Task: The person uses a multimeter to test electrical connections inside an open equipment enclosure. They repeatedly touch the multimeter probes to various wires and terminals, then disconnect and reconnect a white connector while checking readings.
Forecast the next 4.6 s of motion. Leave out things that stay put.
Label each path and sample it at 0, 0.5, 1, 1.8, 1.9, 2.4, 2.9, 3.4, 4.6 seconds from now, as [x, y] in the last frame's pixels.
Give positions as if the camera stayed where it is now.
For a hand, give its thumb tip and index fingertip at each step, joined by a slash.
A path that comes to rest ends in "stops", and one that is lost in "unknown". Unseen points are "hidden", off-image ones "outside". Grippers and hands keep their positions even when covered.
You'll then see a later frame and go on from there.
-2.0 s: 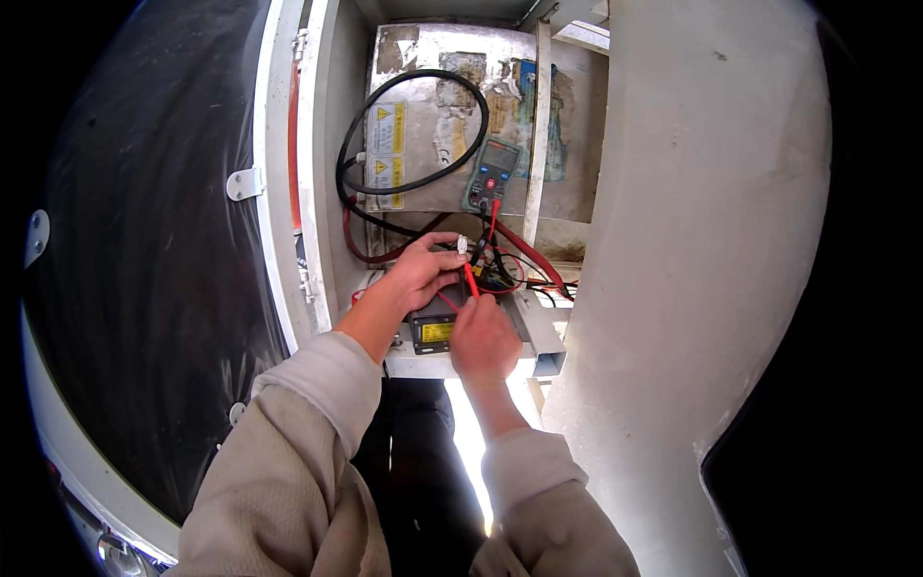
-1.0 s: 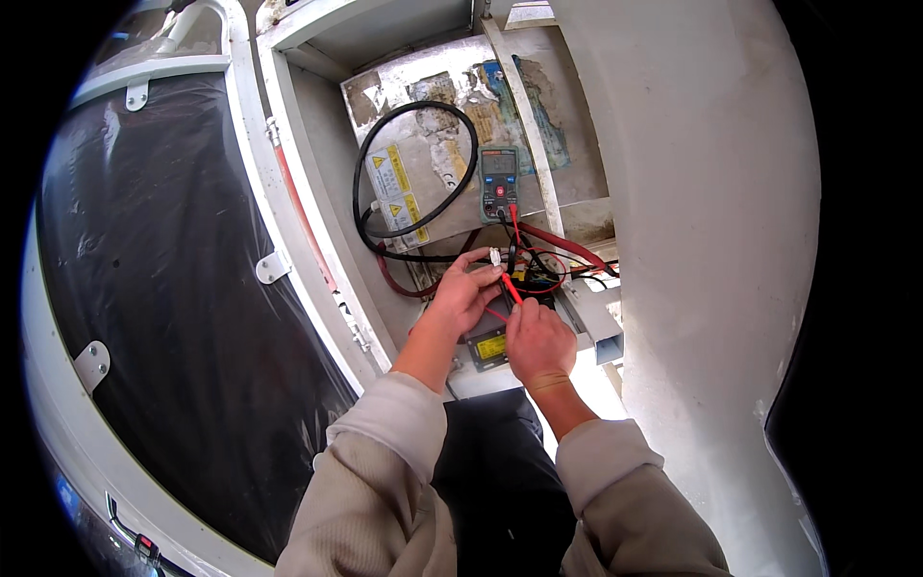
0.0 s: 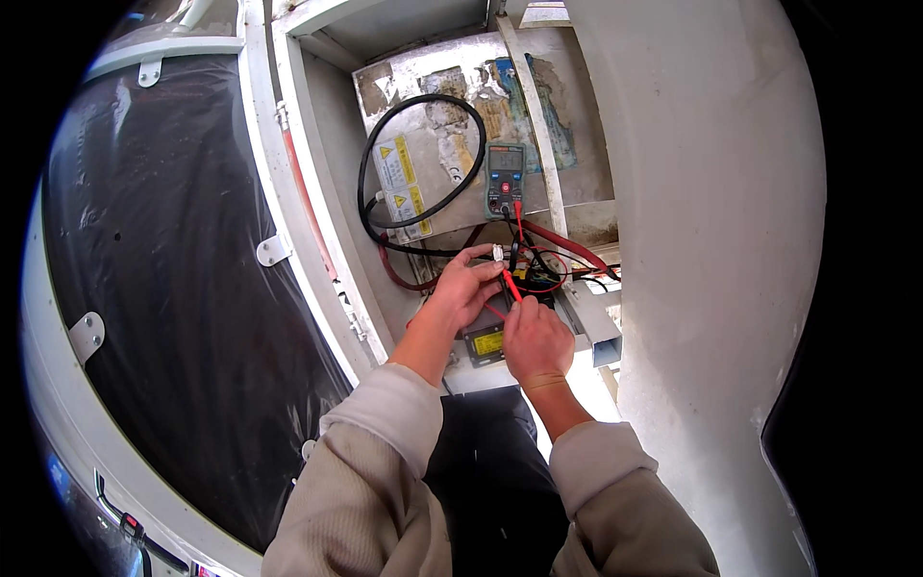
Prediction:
black multimeter probe: [506, 291] [507, 292] [507, 292] [508, 292] [506, 291] [506, 291] [505, 292] [500, 296] [568, 425]
white wire connector: [498, 252] [499, 253] [498, 253] [499, 253] [499, 252] [497, 252] [495, 253] [489, 250] [504, 226]
left hand: [498, 264]/[492, 248] [498, 264]/[493, 247] [497, 265]/[492, 248] [498, 264]/[493, 247] [498, 263]/[492, 247] [498, 263]/[492, 248] [496, 262]/[490, 247] [493, 260]/[495, 252] [633, 482]/[645, 470]
right hand: [521, 309]/[527, 317] [519, 307]/[526, 316] [521, 308]/[526, 319] [522, 306]/[526, 319] [521, 305]/[525, 318] [520, 306]/[526, 318] [514, 306]/[524, 313] [504, 308]/[527, 315] [532, 307]/[536, 284]

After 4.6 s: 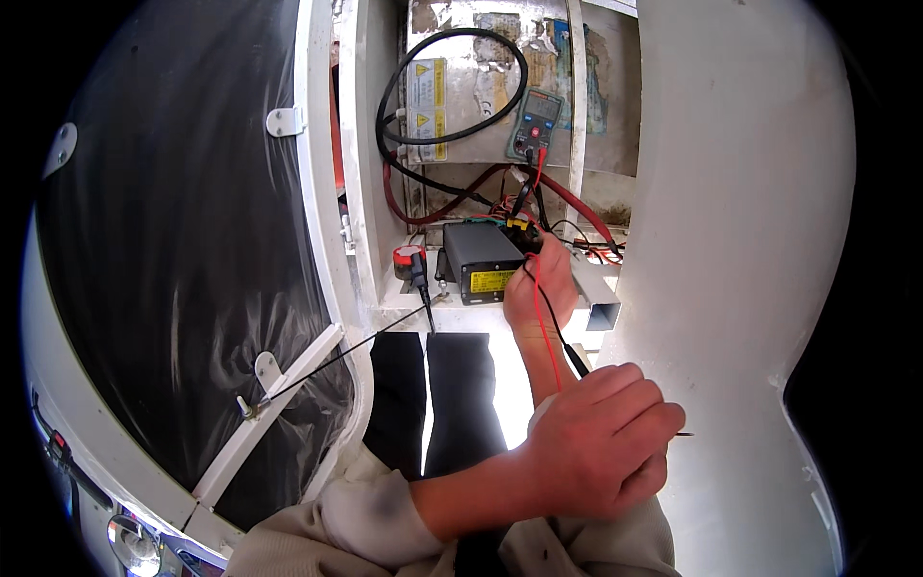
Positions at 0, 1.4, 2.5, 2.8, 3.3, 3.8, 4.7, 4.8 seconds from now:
red multimeter probe: hidden [443, 430] [465, 423] [471, 421] [466, 424] [461, 403] [447, 347] [451, 337]
black multimeter probe: [583, 369] [457, 423] [471, 414] [477, 414] [472, 419] [474, 419] [455, 343] [459, 332]
left hand: [645, 442]/[663, 426] [429, 394]/[432, 386] [467, 373]/[471, 368] [467, 373]/[472, 369] [464, 375]/[470, 371] [468, 377]/[474, 373] [419, 296]/[440, 275] [424, 278]/[447, 257]
right hand: [532, 260]/[541, 237] [540, 247]/[567, 223] [537, 250]/[561, 226] [538, 250]/[560, 227] [538, 250]/[560, 228] [539, 249]/[561, 227] [529, 246]/[544, 230] [527, 247]/[535, 244]

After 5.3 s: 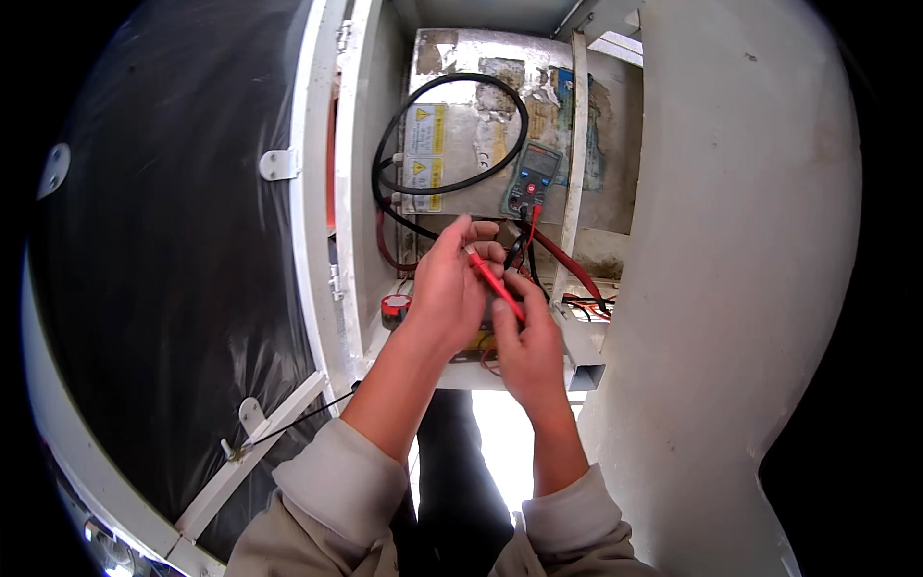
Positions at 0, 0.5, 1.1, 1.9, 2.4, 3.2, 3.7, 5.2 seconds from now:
red multimeter probe: [496, 284] [553, 257] [515, 266] [514, 261] [513, 256] [510, 250] [556, 399] [569, 355]
black multimeter probe: [508, 290] [538, 263] [505, 271] [507, 274] [505, 273] [503, 282] [506, 285] hidden
white wire connector: [508, 237] [506, 244] [489, 250] [491, 254] [492, 248] [488, 248] [480, 237] hidden
left hand: [465, 227]/[488, 229] [505, 233]/[506, 232] [483, 240]/[479, 236] [483, 245]/[483, 243] [492, 261]/[485, 244] [496, 267]/[481, 243] [492, 251]/[478, 229] [486, 225]/[482, 233]
right hand: [503, 302]/[508, 283] [548, 273]/[545, 269] [515, 280]/[519, 282] [514, 283]/[517, 286] [512, 283]/[515, 287] [524, 261]/[527, 262] [577, 429]/[566, 413] [568, 378]/[572, 364]

